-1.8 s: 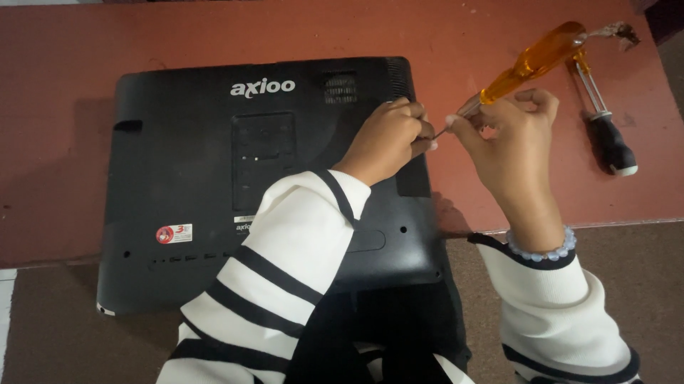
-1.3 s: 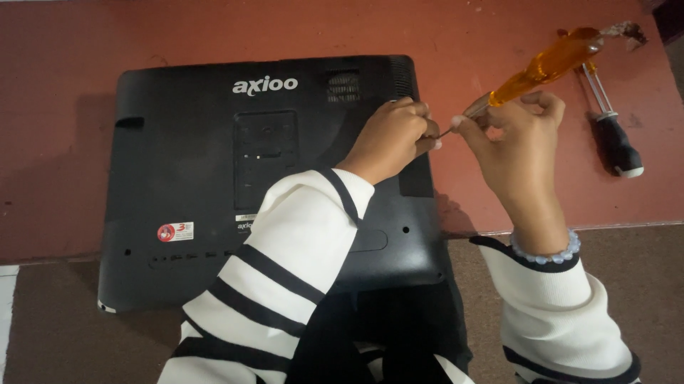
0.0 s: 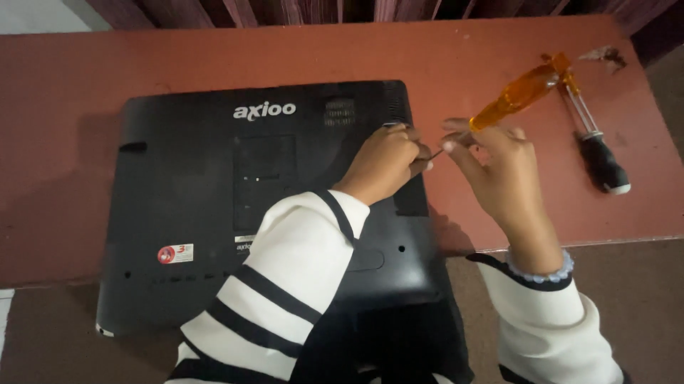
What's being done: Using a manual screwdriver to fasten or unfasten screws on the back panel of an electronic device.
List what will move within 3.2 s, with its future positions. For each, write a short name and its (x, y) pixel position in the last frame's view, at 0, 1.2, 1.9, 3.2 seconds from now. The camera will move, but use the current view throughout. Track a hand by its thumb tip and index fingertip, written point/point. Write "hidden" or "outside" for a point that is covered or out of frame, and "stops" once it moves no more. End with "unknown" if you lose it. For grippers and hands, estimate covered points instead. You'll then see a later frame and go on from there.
long screwdriver with translucent orange handle: (489, 115) (467, 122) (475, 141) (578, 217)
left hand: (430, 163)/(421, 166) (432, 162)/(433, 154) (426, 165)/(435, 157) (410, 147)/(419, 146)
right hand: (445, 141)/(447, 129) (433, 139)/(429, 126) (442, 146)/(448, 150) (566, 188)/(556, 181)

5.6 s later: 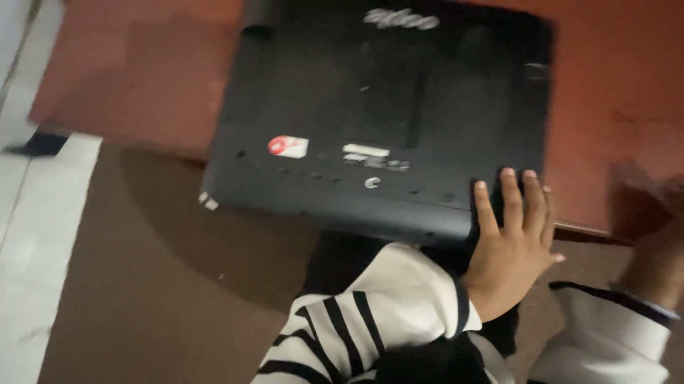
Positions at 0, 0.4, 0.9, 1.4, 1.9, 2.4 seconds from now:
black Axioo all-in-one computer: (383, 107) (379, 109) (348, 149) (323, 170) (379, 129) (437, 105)
long screwdriver with translucent orange handle: hidden outside outside (408, 150) (436, 207) (620, 306)
left hand: (557, 259)/(546, 191) (553, 230)/(557, 194) (492, 282)/(491, 250) (346, 306)/(299, 286) (272, 213)/(261, 170) (283, 120)/(284, 102)
right hand: (662, 191)/(672, 190) outside outside (387, 146)/(400, 140) (416, 186)/(438, 186) (619, 282)/(583, 243)

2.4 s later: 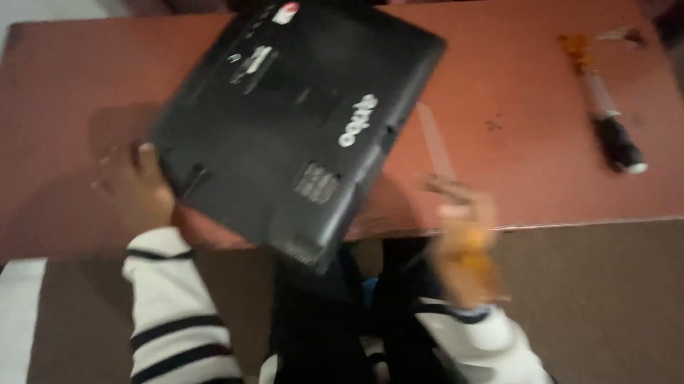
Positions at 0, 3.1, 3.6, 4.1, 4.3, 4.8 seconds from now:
black Axioo all-in-one computer: (297, 119) (244, 135) stops
long screwdriver with translucent orange handle: (466, 237) (579, 230) (577, 220) (590, 232) (578, 270) (537, 345)
tiny black screw: hidden hidden hidden (491, 140) (465, 171) (383, 269)
right hand: (448, 212)/(425, 192) (604, 205)/(578, 168) (597, 203)/(542, 187) (624, 220)/(554, 200) (631, 263)/(544, 240) (598, 347)/(497, 333)

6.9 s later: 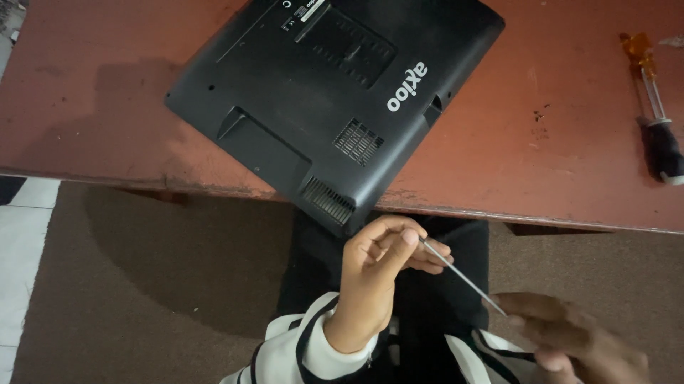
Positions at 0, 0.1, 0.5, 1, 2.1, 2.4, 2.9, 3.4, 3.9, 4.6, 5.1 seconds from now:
long screwdriver with translucent orange handle: (497, 308) (496, 315) (493, 317) (487, 320) (393, 193) (385, 189) (386, 192) (393, 199) (358, 202) (369, 202) (366, 211)
left hand: (416, 230)/(428, 236) (414, 229)/(425, 238) (409, 233)/(420, 240) (421, 241)/(425, 248) (362, 229)/(362, 218) (352, 223)/(354, 208) (352, 222)/(355, 206) (354, 222)/(353, 225) (348, 223)/(351, 222) stops
right hand: (544, 351)/(514, 337) (533, 355)/(505, 338) (512, 339)/(487, 309) (525, 361)/(489, 321) (338, 223)/(381, 231) (333, 217)/(367, 223) (336, 216)/(366, 222) (352, 226)/(345, 217) (346, 219)/(339, 210) (330, 214)/(336, 200) (351, 224)/(343, 214)

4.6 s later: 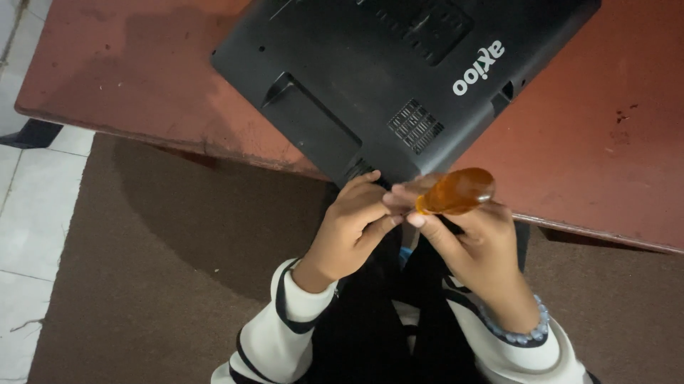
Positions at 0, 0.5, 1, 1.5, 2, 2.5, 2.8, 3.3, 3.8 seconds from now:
black Axioo all-in-one computer: (402, 51) (402, 51) (402, 51) (406, 51) (409, 55) (338, 44) (344, 52) (376, 58) (397, 81)
long screwdriver with translucent orange handle: (436, 201) (431, 211) (459, 225) outside outside outside outside outside outside
left hand: (402, 214)/(406, 212) (400, 217)/(407, 217) (397, 222)/(401, 213) (483, 169)/(463, 113) (449, 187)/(467, 147) (269, 177)/(276, 144) (433, 54)/(412, 13) (501, 52)/outside (500, 112)/(487, 50)
right hand: (389, 208)/(398, 194) (413, 223)/(404, 211) (416, 225)/(445, 225) outside outside outside outside outside outside

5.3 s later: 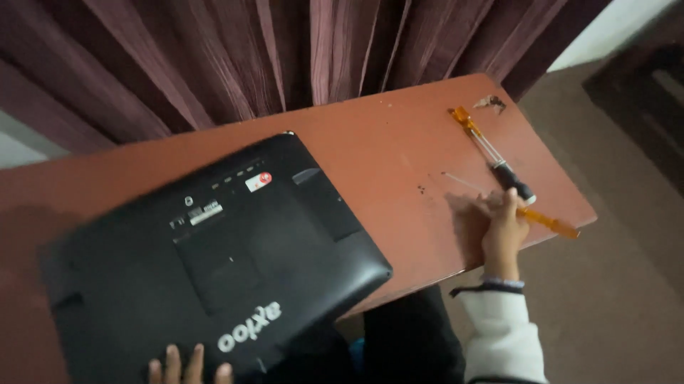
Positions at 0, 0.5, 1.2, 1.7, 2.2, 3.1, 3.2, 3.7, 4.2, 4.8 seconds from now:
black Axioo all-in-one computer: (219, 272) (229, 284) stops
long screwdriver with translucent orange handle: (519, 210) (508, 283) (446, 246) (443, 243) (467, 266) (522, 378) (529, 382) (533, 382) (531, 350) (377, 332)
tiny black screw: (442, 173) (414, 189) (368, 217) (363, 216) (373, 234) (370, 331) (380, 339) (383, 346) (390, 373) hidden
left hand: (224, 366)/(201, 350) (347, 300)/(355, 282) (303, 312)/(297, 299) (303, 312)/(296, 298) (307, 313)/(298, 303) (363, 343)/(372, 340) (371, 350)/(379, 343) (378, 355)/(383, 350) outside (307, 379)/(307, 375)
right hand: (512, 191)/(497, 197) (496, 258)/(472, 264) (421, 225)/(415, 236) (419, 219)/(414, 233) (447, 245)/(432, 257) (497, 358)/(475, 359) (505, 361)/(481, 360) (512, 363)/(486, 361) (519, 359)/(486, 349) (336, 358)/(339, 344)

